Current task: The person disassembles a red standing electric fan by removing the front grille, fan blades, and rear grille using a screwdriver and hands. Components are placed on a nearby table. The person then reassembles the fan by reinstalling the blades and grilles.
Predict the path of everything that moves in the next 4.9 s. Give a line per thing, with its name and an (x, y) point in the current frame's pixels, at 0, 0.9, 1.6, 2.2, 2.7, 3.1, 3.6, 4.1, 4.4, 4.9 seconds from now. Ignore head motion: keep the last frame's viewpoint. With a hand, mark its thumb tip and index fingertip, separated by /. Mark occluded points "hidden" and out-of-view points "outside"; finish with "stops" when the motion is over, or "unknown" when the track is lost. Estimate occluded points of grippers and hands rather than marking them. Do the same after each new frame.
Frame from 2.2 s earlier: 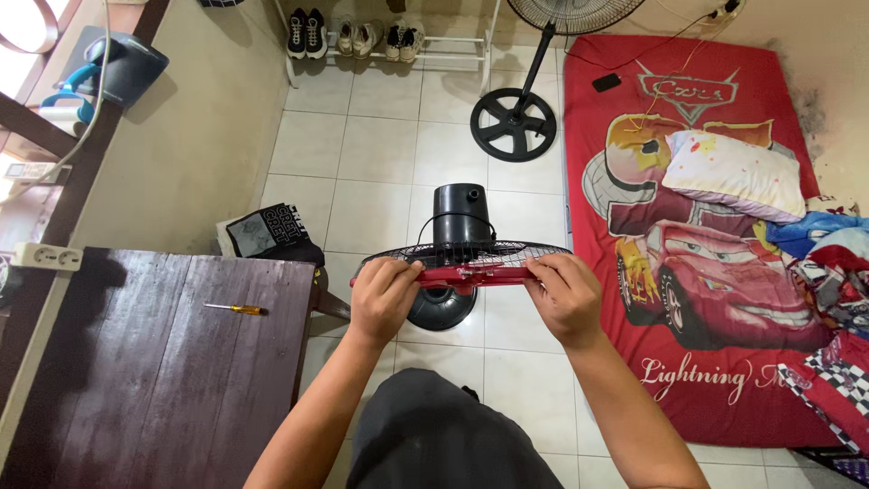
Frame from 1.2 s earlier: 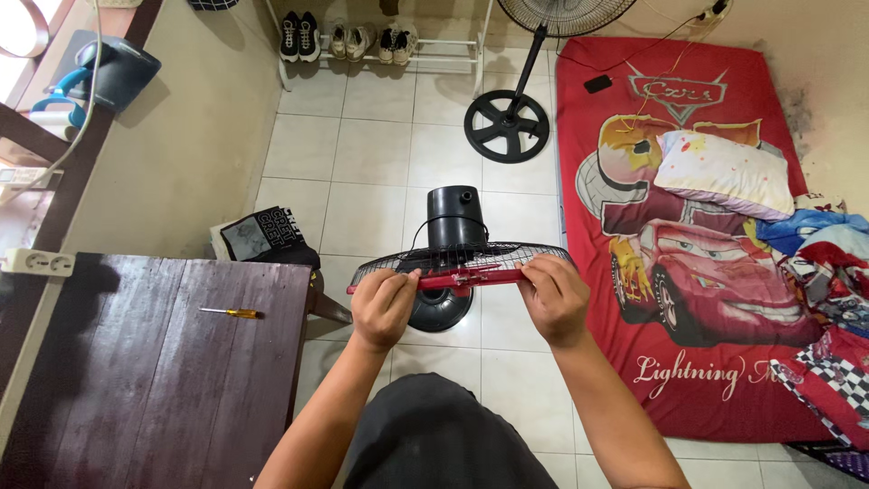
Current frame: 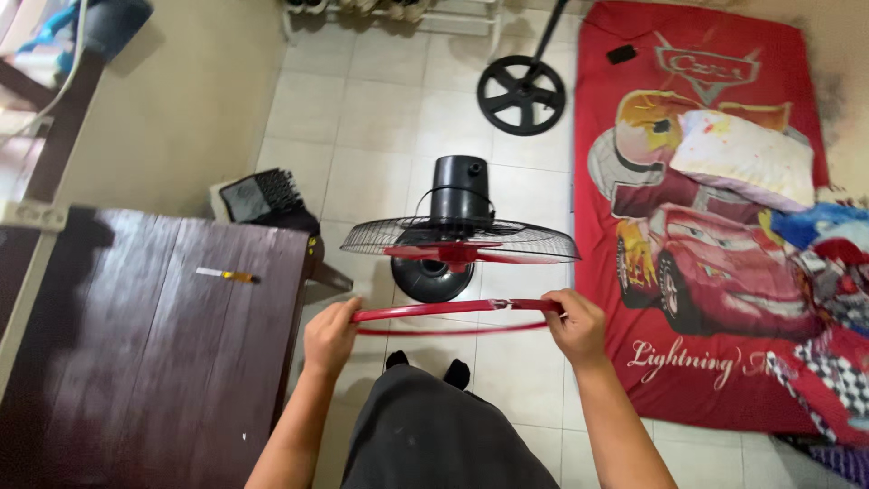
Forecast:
red-rimmed front fan grille: (458, 318) (286, 452) outside outside outside outside outside outside hidden hidden
black standing fan body with rear grille: (460, 201) (460, 201) (460, 201) (460, 201) (460, 201) (460, 201) (460, 201) (460, 201) (460, 201) (442, 200)
left hand: (353, 317)/(358, 301) outside outside outside outside outside (272, 413)/(269, 399) (392, 309)/(387, 286) (404, 281)/(398, 259) (424, 266)/(431, 247)
right hand: (542, 302)/(547, 297) (336, 365)/(328, 360) outside outside outside (150, 476)/(145, 462) (394, 355)/(395, 344) (458, 293)/(454, 293) (442, 279)/(454, 285) (451, 263)/(450, 273)

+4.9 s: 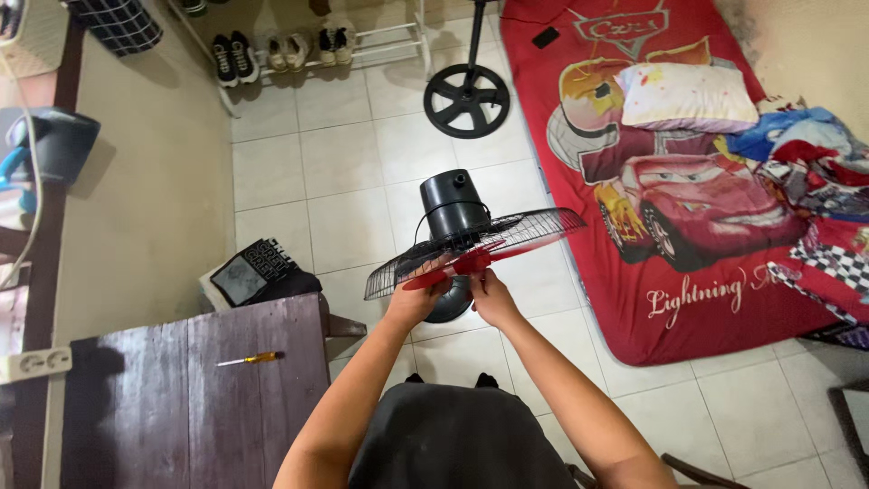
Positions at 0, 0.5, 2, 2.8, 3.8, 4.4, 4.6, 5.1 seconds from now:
right hand: (472, 273)/(473, 283) (487, 261)/(462, 280) (469, 285)/(482, 285) (467, 283)/(479, 286) (476, 271)/(462, 282) (471, 282)/(479, 284) (481, 273)/(464, 285) (471, 281)/(481, 286)

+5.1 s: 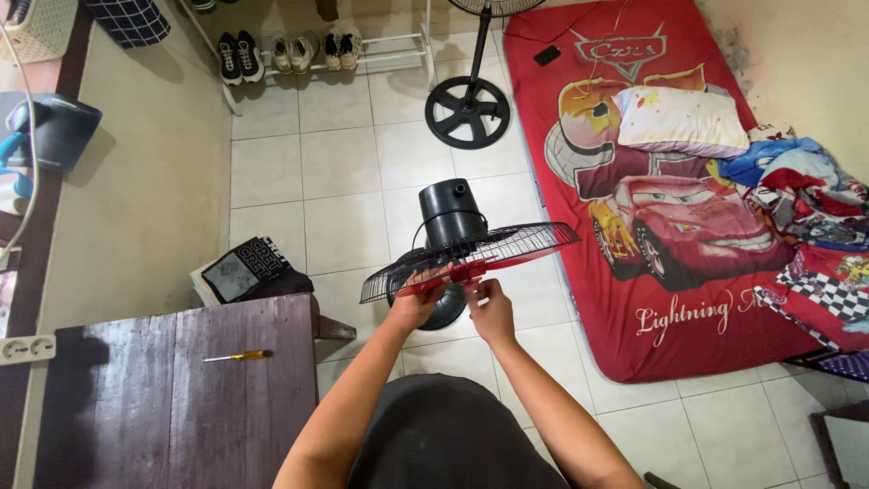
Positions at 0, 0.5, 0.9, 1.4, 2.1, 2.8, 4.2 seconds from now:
right hand: (468, 289)/(477, 294) (484, 279)/(461, 291) (470, 282)/(484, 282) (483, 278)/(463, 288) (465, 282)/(483, 271) (484, 275)/(480, 278) (465, 286)/(478, 279)

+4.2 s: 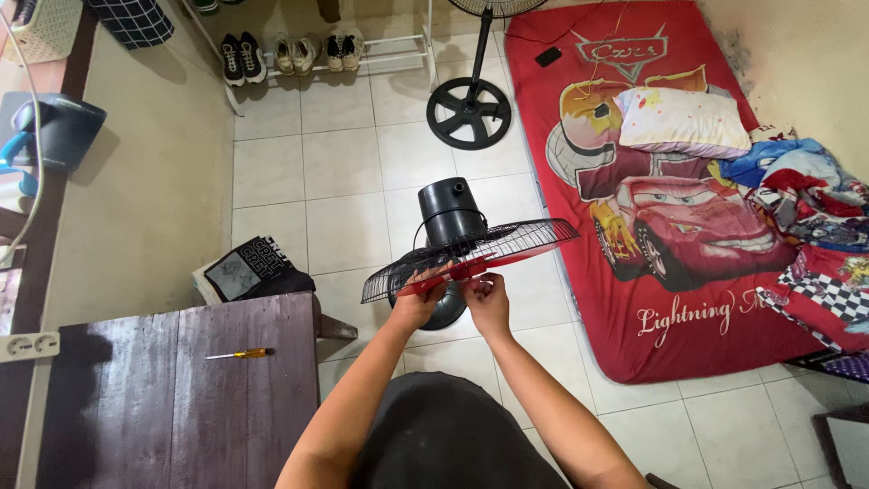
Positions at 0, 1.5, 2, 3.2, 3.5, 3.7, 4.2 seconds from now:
small red blade cap nut: (474, 283) (471, 285) (470, 284) (474, 292) (470, 303) (455, 335) (351, 482)
red fan blades: (467, 269) (467, 270) (465, 268) (463, 265) (465, 273) (448, 271) (448, 271)
left hand: (446, 287)/(451, 270) (445, 287)/(449, 266) (445, 286)/(448, 270) (443, 285)/(446, 267) (437, 305)/(432, 280) (419, 356)/(410, 329) outside/(335, 486)
right hand: (466, 285)/(478, 278) (492, 277)/(467, 282) (477, 281)/(464, 287) (483, 288)/(469, 296) (485, 298)/(465, 312) (464, 325)/(451, 346) (364, 484)/(346, 476)

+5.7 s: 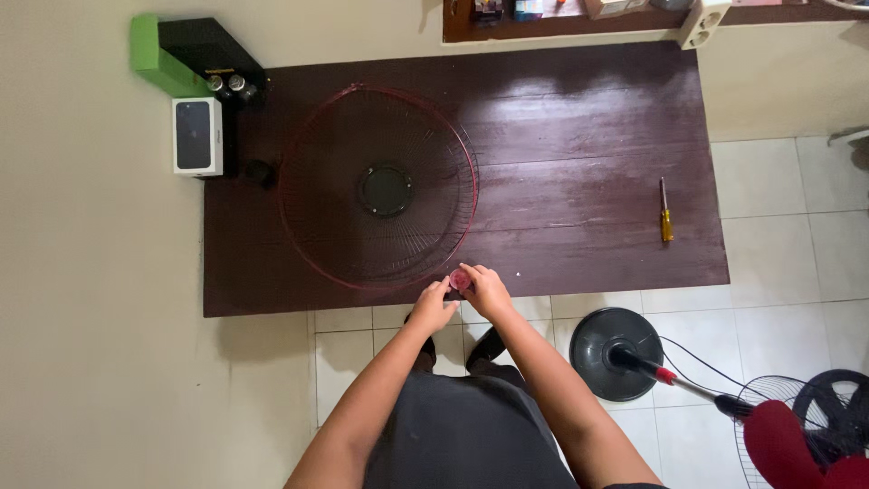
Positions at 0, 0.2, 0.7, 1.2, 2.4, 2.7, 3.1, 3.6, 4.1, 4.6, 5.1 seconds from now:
red fan blades: (794, 452) (794, 452) (794, 452) (794, 452) (761, 469) (767, 473) (773, 478) (769, 477) (767, 475) (765, 472) (769, 479)
black standing fan body with rear grille: (740, 410) (740, 410) (740, 410) (740, 410) (740, 410) outside outside outside outside stops
left hand: (459, 302)/(449, 273) (457, 307)/(444, 276) (529, 333)/(539, 320) (714, 461)/(730, 456) outside outside outside outside outside outside outside
right hand: (462, 291)/(459, 262) (461, 292)/(460, 259) (556, 339)/(576, 317) outside outside outside outside outside outside stops

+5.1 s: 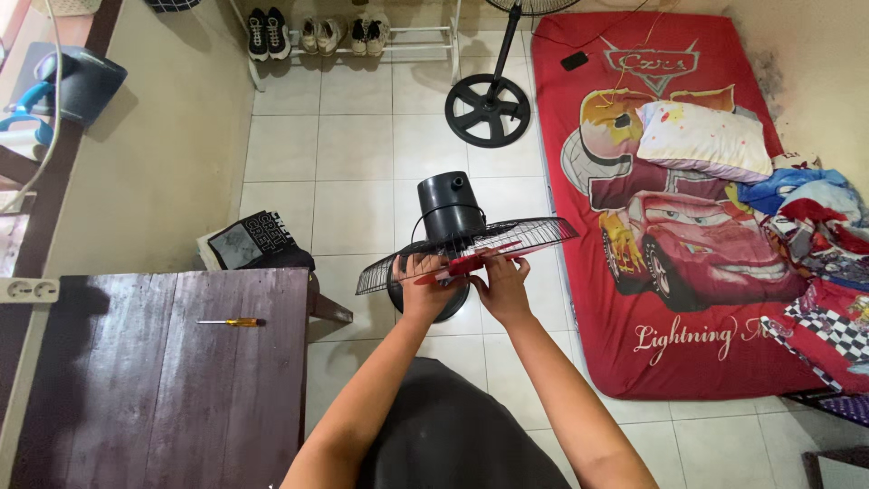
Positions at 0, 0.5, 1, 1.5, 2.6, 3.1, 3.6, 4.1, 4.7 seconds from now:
red fan blades: (466, 265) (463, 268) (456, 275) (481, 280) (494, 282) (484, 284) (480, 285) (474, 284) (489, 289)
black standing fan body with rear grille: (451, 215) (453, 218) (456, 228) (457, 234) (473, 239) (465, 237) (461, 237) (461, 237) (463, 248)
left hand: (467, 280)/(447, 267) (460, 281)/(453, 267) (462, 293)/(454, 271) (465, 306)/(469, 269) (484, 256)/(481, 212) (477, 250)/(471, 217) (477, 248)/(469, 217) (473, 247)/(464, 217) (468, 248)/(461, 221)
right hand: (472, 278)/(480, 254) (470, 282)/(481, 252) (469, 295)/(481, 267) (488, 298)/(494, 262) (471, 309)/(494, 267) (468, 304)/(486, 266) (468, 299)/(485, 268) (472, 300)/(489, 265) (477, 288)/(492, 271)

